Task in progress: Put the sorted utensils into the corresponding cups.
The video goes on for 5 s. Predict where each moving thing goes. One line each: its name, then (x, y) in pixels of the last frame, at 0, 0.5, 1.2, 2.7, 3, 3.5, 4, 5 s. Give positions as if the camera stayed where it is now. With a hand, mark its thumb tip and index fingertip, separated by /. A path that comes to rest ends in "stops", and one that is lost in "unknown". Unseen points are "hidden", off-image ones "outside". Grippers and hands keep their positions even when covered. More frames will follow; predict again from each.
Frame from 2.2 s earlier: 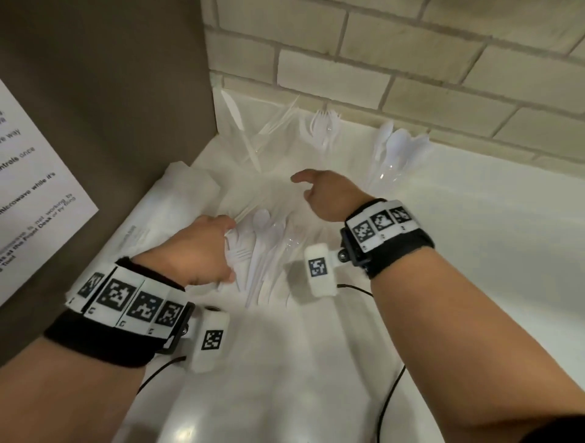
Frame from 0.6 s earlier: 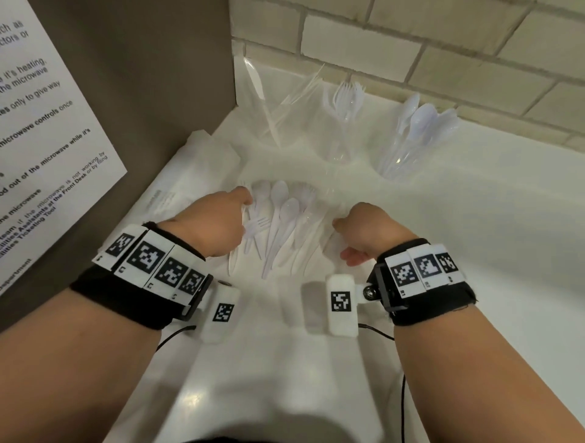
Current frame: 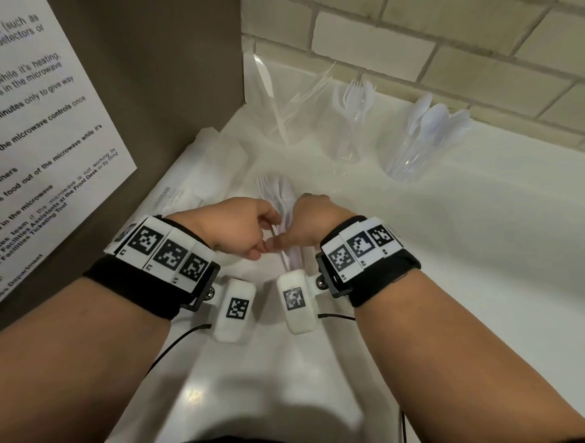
bundle of white plastic utensils: (282, 217) (276, 203) (277, 208) (311, 133) (268, 177) (228, 126) (259, 140) (275, 190)
left hand: (259, 247)/(279, 221) (247, 221)/(249, 177) (244, 202)/(239, 168) (258, 152)/(299, 187) (296, 177)/(290, 149) (259, 109)/(225, 68) (298, 147)/(254, 95) (302, 186)/(283, 146)
right hand: (262, 243)/(297, 225) (309, 224)/(309, 207) (302, 224)/(302, 207) (277, 152)/(280, 140) (258, 217)/(249, 202) (278, 155)/(244, 189) (273, 164)/(247, 170) (298, 92)/(292, 84)

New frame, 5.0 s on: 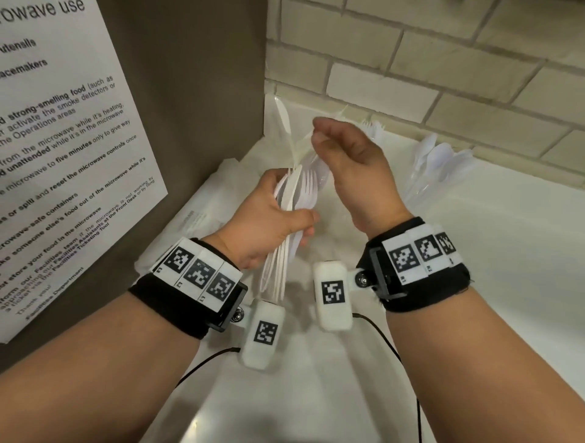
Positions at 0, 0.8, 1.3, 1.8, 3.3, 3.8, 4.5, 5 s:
bundle of white plastic utensils: (290, 217) (283, 212) (282, 213) (282, 214) (280, 236) (286, 226) (279, 225) (268, 228)
bunch of white plastic knives: hidden (301, 178) (310, 176) (323, 159) (303, 161) (396, 97) (318, 129) (399, 71)
left hand: (315, 215)/(299, 179) (304, 213)/(284, 171) (304, 219)/(288, 171) (304, 215)/(291, 169) (310, 225)/(285, 183) (306, 225)/(284, 182) (300, 216)/(274, 175) (284, 210)/(272, 185)
right hand: (314, 135)/(310, 127) (304, 153)/(301, 161) (335, 138)/(325, 141) (326, 139)/(318, 140) (287, 196)/(294, 190) (370, 105)/(371, 104) (303, 151)/(302, 161) (388, 72)/(380, 67)

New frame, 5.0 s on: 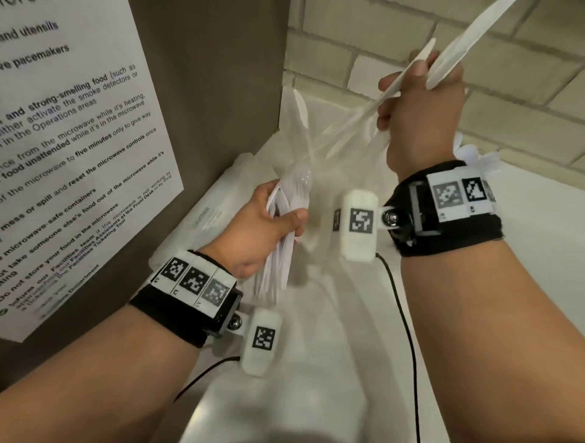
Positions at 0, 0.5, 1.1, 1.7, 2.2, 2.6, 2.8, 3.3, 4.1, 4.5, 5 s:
bundle of white plastic utensils: (285, 228) (262, 204) (269, 204) (293, 224) (294, 232) (289, 235) (284, 237) (285, 232) (285, 227) (278, 230) (274, 227)
bunch of white plastic knives: (439, 68) (375, 46) (329, 110) hidden hidden hidden hidden hidden hidden hidden hidden
bunch of white plastic forks: hidden hidden hidden hidden hidden hidden hidden hidden (314, 175) (318, 194) (333, 185)
left hand: (303, 211)/(290, 184) (274, 184)/(266, 172) (283, 184)/(277, 171) (321, 205)/(316, 193) (312, 216)/(312, 202) (309, 215)/(308, 199) (302, 215)/(291, 196) (292, 188)/(295, 193) (298, 212)/(295, 196) (284, 192)/(285, 186) (259, 177)/(279, 192)
right hand: (423, 68)/(416, 63) (359, 48)/(352, 42) (348, 89)/(348, 68) (303, 168)/(313, 178) (327, 159)/(327, 173) (306, 182)/(314, 190) (305, 182)/(311, 181) (306, 187)/(304, 195) (299, 165)/(301, 178) (281, 193)/(299, 204) (306, 181)/(309, 177)

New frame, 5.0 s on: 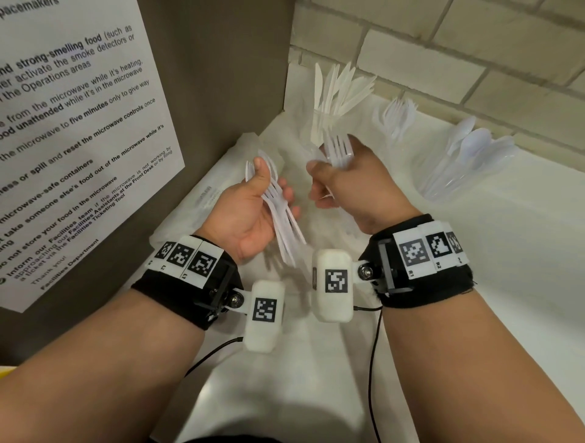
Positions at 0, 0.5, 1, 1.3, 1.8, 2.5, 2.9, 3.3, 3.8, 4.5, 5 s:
bundle of white plastic utensils: (277, 208) (286, 219) (289, 217) (286, 213) (287, 231) (294, 215) (302, 217) (295, 218) (304, 217) (335, 229) (544, 98)
bunch of white plastic forks: (339, 164) (319, 172) (328, 175) (338, 160) (323, 175) (440, 123) (480, 36) (446, 68) hidden hidden hidden
left hand: (262, 155)/(282, 172) (301, 197)/(312, 178) (295, 185)/(311, 187) (307, 197)/(302, 183) (327, 210)/(321, 192) (306, 191)/(313, 184) (310, 190)/(320, 184) (303, 191)/(313, 185) (313, 190)/(324, 185) (365, 230)/(337, 206) (300, 196)/(284, 171)
right hand: (311, 160)/(314, 156) (294, 181)/(302, 182) (301, 187)/(304, 193) (316, 172)/(318, 156) (296, 198)/(301, 180) (403, 125)/(410, 112) (460, 23)/(465, 17) (406, 79)/(420, 62) (410, 87)/(413, 88) (335, 199)/(340, 199) (573, 63)/outside

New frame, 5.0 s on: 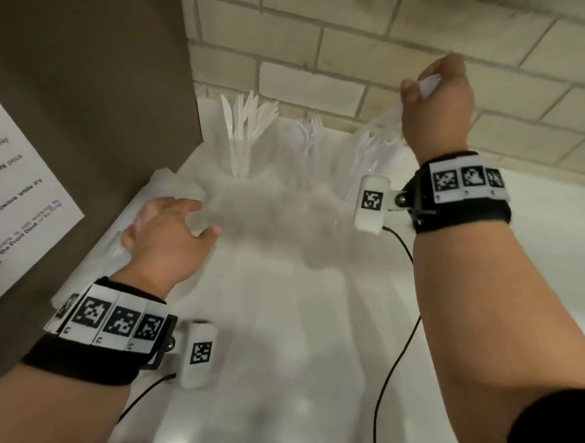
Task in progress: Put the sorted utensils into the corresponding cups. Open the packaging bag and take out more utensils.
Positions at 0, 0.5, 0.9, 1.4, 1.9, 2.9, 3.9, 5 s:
bundle of white plastic utensils: (402, 108) (364, 151) hidden hidden hidden hidden hidden hidden
translucent zipper bag of utensils: (137, 224) (152, 222) (177, 221) (223, 228) (245, 239) (238, 253) (247, 259) (222, 265)
left hand: (218, 223)/(200, 201) (177, 255)/(180, 202) (169, 252)/(198, 197) (217, 202)/(198, 172) (211, 201)/(183, 154) (231, 164)/(235, 164) (169, 103)/(184, 111) (250, 190)/(231, 206)
right hand: (412, 78)/(422, 74) (367, 146)/(380, 133) (367, 156)/(384, 139) (265, 162)/(282, 187) (276, 196)/(273, 202) (237, 164)/(240, 159) (269, 199)/(275, 209) (252, 206)/(262, 219)

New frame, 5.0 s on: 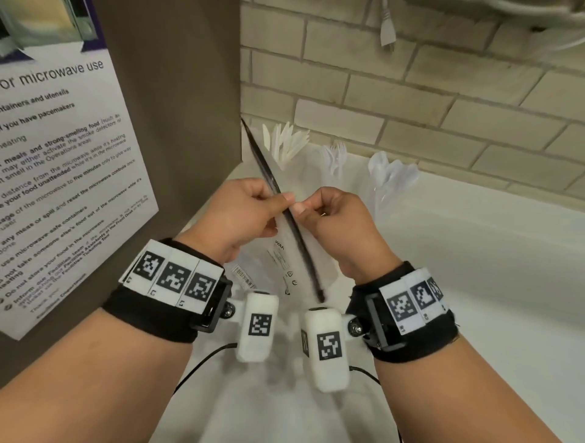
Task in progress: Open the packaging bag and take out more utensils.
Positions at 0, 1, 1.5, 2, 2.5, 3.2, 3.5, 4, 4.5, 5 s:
translucent zipper bag of utensils: (274, 242) (275, 215) (292, 244) (289, 244) (285, 241) (292, 252) (289, 251) (289, 256) (288, 268) (289, 270)
left hand: (293, 192)/(278, 204) (248, 165)/(267, 174) (281, 223)/(261, 154) (250, 194)/(271, 187) (246, 203)/(268, 194) (259, 236)/(261, 232) (262, 229)/(280, 220) (245, 250)/(267, 218) (243, 260)/(260, 233) (259, 288)/(255, 238)
right hand: (294, 204)/(302, 214) (320, 212)/(297, 217) (328, 230)/(317, 174) (345, 230)/(337, 217) (331, 239)/(338, 228) (329, 242)/(315, 196) (320, 256)/(307, 220) (320, 265)/(321, 226) (325, 281)/(320, 240) (324, 268)/(309, 234)

